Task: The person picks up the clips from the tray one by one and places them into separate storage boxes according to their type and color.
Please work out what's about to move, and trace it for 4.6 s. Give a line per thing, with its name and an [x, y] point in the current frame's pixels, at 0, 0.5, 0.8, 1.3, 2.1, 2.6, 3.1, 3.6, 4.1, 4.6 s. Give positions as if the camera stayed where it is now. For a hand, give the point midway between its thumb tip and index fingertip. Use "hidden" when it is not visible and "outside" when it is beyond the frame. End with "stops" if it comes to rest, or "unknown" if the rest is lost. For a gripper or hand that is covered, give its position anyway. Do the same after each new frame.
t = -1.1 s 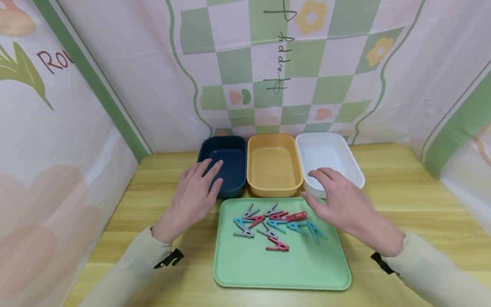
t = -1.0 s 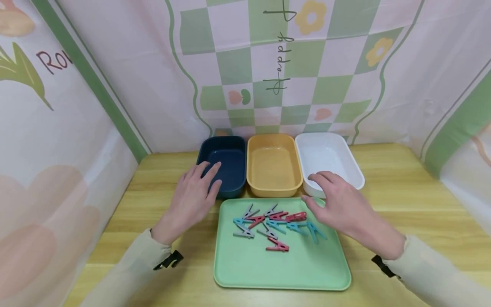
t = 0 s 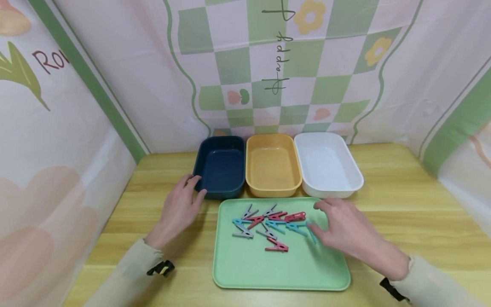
right hand: [322, 216] [324, 224] [324, 230] [324, 235] [328, 234] [327, 233] [326, 234] [326, 234] [326, 232] [329, 228]

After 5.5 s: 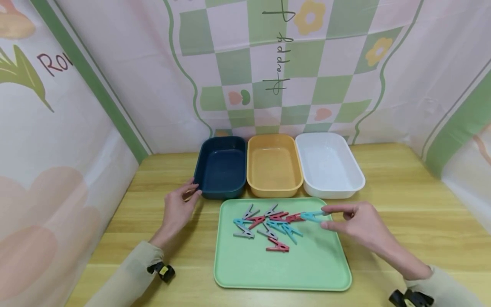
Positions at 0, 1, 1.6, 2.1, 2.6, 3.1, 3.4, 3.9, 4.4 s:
light blue clothespin: [311, 217] [300, 193] [285, 174] [270, 164] [255, 159] [239, 159] [231, 160] [224, 161] [221, 163]
right hand: [332, 216] [319, 194] [303, 175] [288, 165] [273, 159] [256, 160] [247, 160] [240, 161] [236, 163]

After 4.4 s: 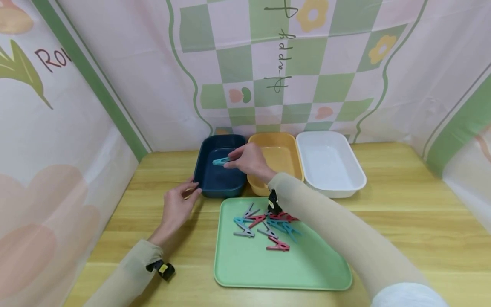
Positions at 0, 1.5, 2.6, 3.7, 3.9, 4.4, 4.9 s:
light blue clothespin: [221, 162] [223, 179] stops
light blue clothespin: [289, 229] [289, 229] [289, 229] [289, 229] [292, 230] [297, 231] [298, 234]
right hand: [237, 162] [240, 167] [294, 215] [306, 237] [305, 238] [311, 237] [314, 239]

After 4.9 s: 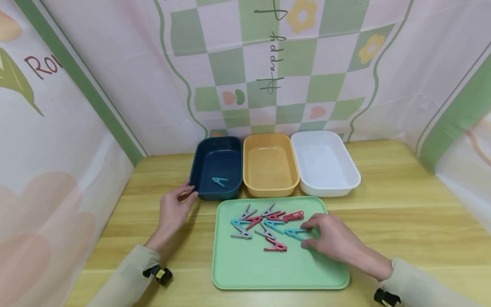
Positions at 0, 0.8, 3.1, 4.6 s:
light blue clothespin: [295, 234] [298, 235] [299, 220] [279, 184]
right hand: [311, 238] [315, 239] [317, 220] [296, 185]

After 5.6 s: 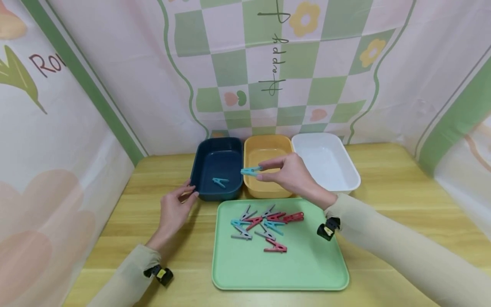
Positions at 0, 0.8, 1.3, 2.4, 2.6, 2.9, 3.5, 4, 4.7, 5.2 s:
light blue clothespin: [251, 171] [231, 165] [226, 162] [219, 158] [218, 160] [218, 161] [215, 163] [225, 170] stops
right hand: [268, 172] [247, 165] [241, 162] [233, 158] [233, 160] [231, 161] [228, 163] [236, 163] [252, 189] [275, 205]

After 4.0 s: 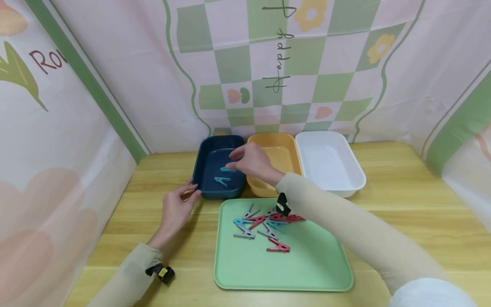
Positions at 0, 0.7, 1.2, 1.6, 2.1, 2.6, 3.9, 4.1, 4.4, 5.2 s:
red clothespin: [279, 247] [279, 247] [279, 247] [279, 247] [279, 247] [278, 247] [293, 247] stops
right hand: [239, 162] [256, 189] [279, 205] [291, 215] [298, 225] [291, 244] [306, 252] stops

